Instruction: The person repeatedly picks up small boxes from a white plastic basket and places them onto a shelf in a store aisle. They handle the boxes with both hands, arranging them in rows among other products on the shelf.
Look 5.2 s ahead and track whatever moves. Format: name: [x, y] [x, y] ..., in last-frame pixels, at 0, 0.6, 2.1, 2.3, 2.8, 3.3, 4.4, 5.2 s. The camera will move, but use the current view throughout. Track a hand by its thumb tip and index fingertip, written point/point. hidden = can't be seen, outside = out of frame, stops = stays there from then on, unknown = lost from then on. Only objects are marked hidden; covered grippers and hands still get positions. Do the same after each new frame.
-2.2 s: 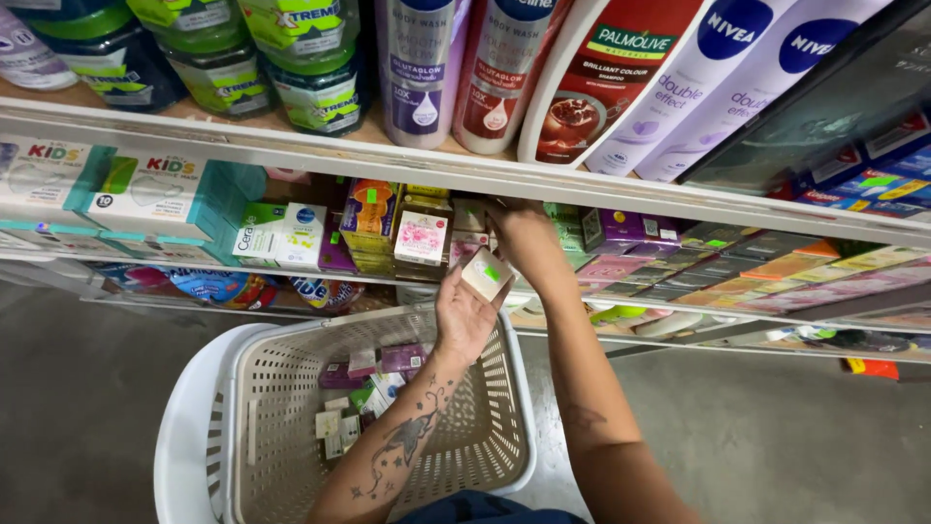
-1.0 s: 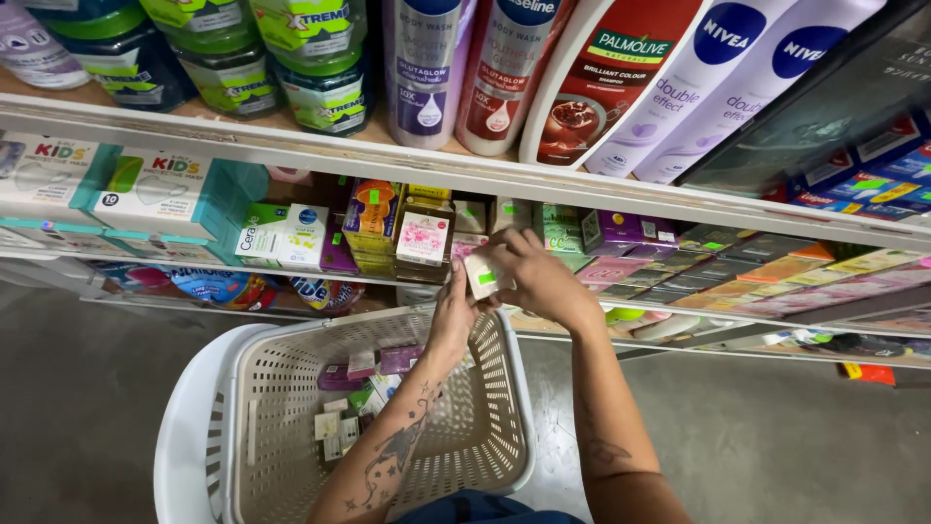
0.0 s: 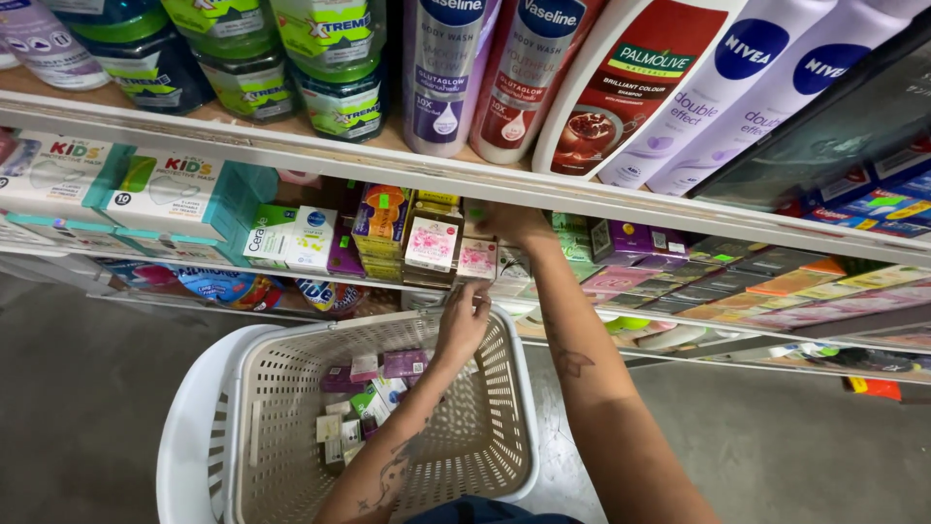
small white box with leaf print: hidden hidden hidden hidden hidden hidden [480, 291] [504, 258]
left hand: [486, 301]/[484, 284] [485, 295]/[482, 284] [356, 352]/[364, 355] [315, 362]/[328, 382] [358, 420]/[354, 414] [379, 418]/[375, 413] [470, 316]/[461, 293] [491, 293]/[485, 261]
right hand: [479, 232]/[480, 200] [483, 233]/[481, 201] [440, 396]/[431, 381] [405, 407]/[392, 399] [359, 453]/[354, 443] [374, 432]/[359, 428] [497, 305]/[499, 299] [527, 306]/[528, 282]

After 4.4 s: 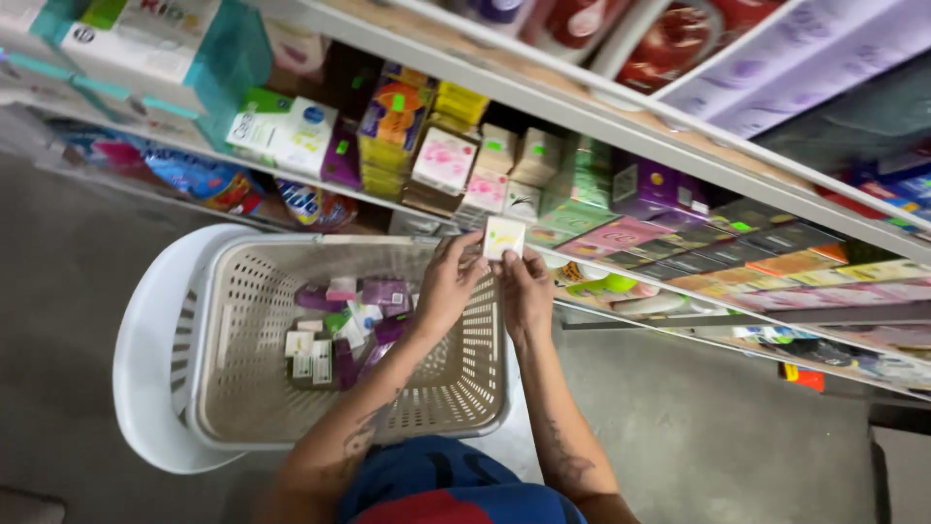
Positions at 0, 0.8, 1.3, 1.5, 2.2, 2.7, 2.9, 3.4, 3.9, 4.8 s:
small white box with leaf print: [503, 237] [534, 207] stops
small white box with leaf print: [300, 345] [300, 345] [300, 345] [300, 345] [300, 345] hidden hidden hidden [408, 284] [536, 234]
left hand: [485, 262]/[480, 236] [509, 242]/[509, 207] [506, 245]/[510, 210] [506, 249]/[509, 207] [409, 312]/[410, 322] [347, 347]/[346, 346] [351, 336]/[345, 334] [368, 324]/[365, 323] [393, 284]/[399, 273] [516, 260]/[507, 234]
right hand: [513, 256]/[514, 250] [544, 262]/[548, 238] [531, 267]/[540, 236] [526, 267]/[537, 233] [412, 307]/[410, 291] [372, 374]/[364, 367] [387, 383]/[384, 374] [392, 357]/[388, 351] [427, 296]/[424, 280] [532, 255]/[533, 245]

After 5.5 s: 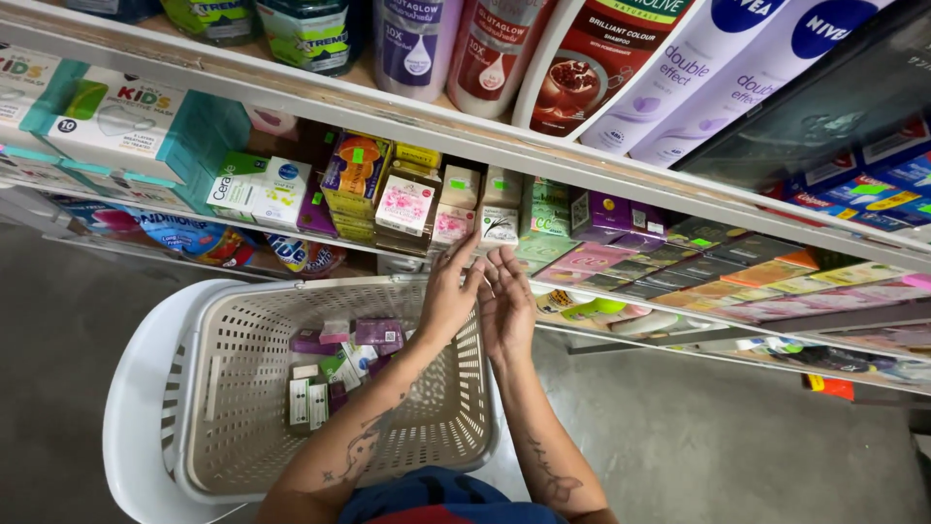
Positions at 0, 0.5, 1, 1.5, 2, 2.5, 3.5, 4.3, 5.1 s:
small white box with pink flowers: [404, 204] [404, 204] [404, 204] [404, 204] [406, 207] [425, 221] [460, 259] [458, 243] [470, 230]
left hand: [480, 264]/[476, 231] [478, 253]/[478, 219] [480, 244]/[477, 221] [454, 256]/[448, 238] [387, 234]/[375, 210] [408, 239]/[399, 227] [442, 286]/[439, 261] [439, 271]/[432, 264] [450, 267]/[451, 243]
right hand: [508, 274]/[503, 252] [502, 286]/[517, 251] [499, 283]/[514, 248] [487, 276]/[488, 257] [427, 241]/[433, 214] [451, 243]/[452, 235] [478, 279]/[479, 273] [475, 274]/[479, 270] [476, 273]/[482, 249]

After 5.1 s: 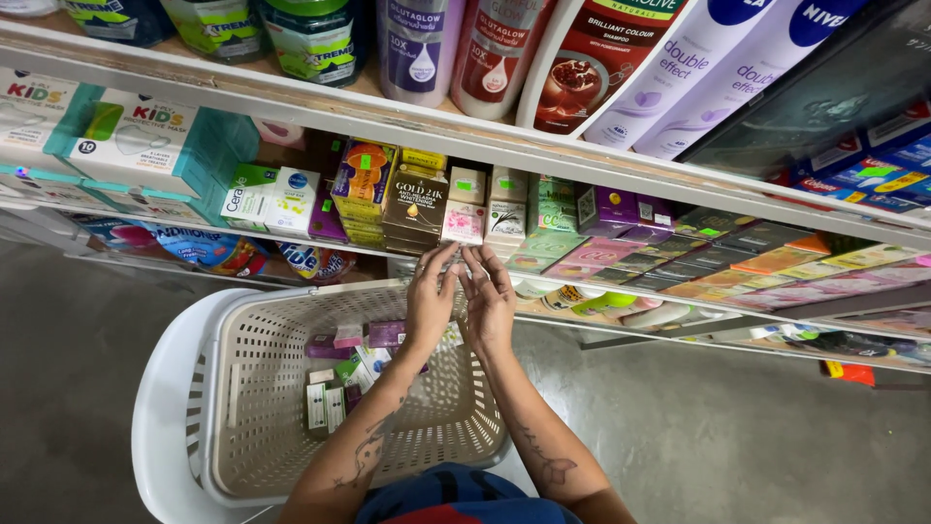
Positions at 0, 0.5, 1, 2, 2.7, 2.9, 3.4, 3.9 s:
small white box with pink flowers: [348, 335] [348, 335] [348, 335] [366, 344] [446, 307] [455, 297] [472, 289] [479, 271]
left hand: [454, 266]/[453, 243] [433, 276]/[435, 271] [325, 359]/[327, 372] [353, 361]/[345, 354] [433, 321]/[428, 298] [442, 313]/[432, 295] [451, 309]/[446, 296] [460, 294]/[456, 281]
right hand: [480, 272]/[484, 248] [473, 287]/[478, 258] [396, 370]/[392, 364] [382, 354]/[374, 344] [494, 309]/[482, 294] [498, 321]/[483, 308] [487, 325]/[490, 294] [496, 302]/[497, 276]

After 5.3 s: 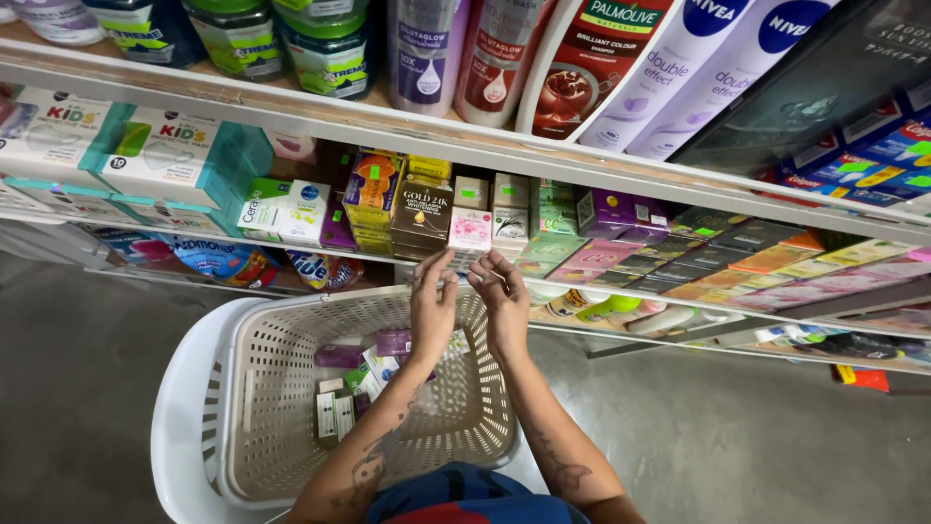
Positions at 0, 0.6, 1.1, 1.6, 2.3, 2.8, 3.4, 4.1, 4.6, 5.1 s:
small cream box with green sticker: [330, 384] [330, 384] [330, 384] [330, 384] hidden hidden hidden [350, 354] [438, 299] [462, 244]
left hand: [455, 279]/[449, 250] [456, 272]/[452, 243] [455, 273]/[451, 241] [427, 269]/[418, 244] [320, 361]/[320, 363] [360, 395]/[352, 389] [359, 383]/[360, 381] [340, 347]/[362, 352] [428, 303]/[419, 282] [463, 256]/[445, 222]
right hand: [488, 279]/[492, 254] [488, 279]/[495, 245] [487, 281]/[492, 245] [458, 291]/[450, 254] [383, 395]/[371, 388] [401, 417]/[388, 411] [422, 409]/[394, 390] [372, 385]/[363, 324] [448, 323]/[455, 277] [466, 274]/[475, 216]

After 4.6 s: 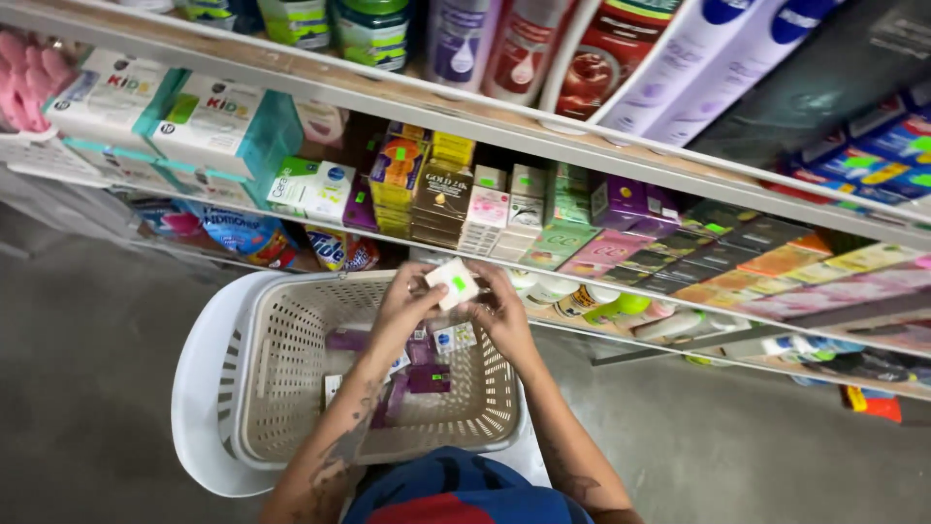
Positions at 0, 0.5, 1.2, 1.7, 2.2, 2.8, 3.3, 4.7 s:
small cream box with green sticker: [452, 284] [480, 232] [488, 175] [488, 182] [508, 176] stops
left hand: [442, 289]/[435, 269] [479, 245]/[463, 212] [471, 273]/[490, 235] [474, 274]/[492, 236] [475, 282]/[482, 249] [498, 273]/[492, 241] [501, 268]/[502, 240] [306, 346]/[305, 324]
right hand: [460, 308]/[469, 265] [480, 262]/[493, 207] [498, 189]/[504, 158] [505, 197]/[485, 169] [535, 245]/[529, 229] [545, 268]/[550, 246] [546, 270]/[550, 244] [517, 341]/[536, 307]

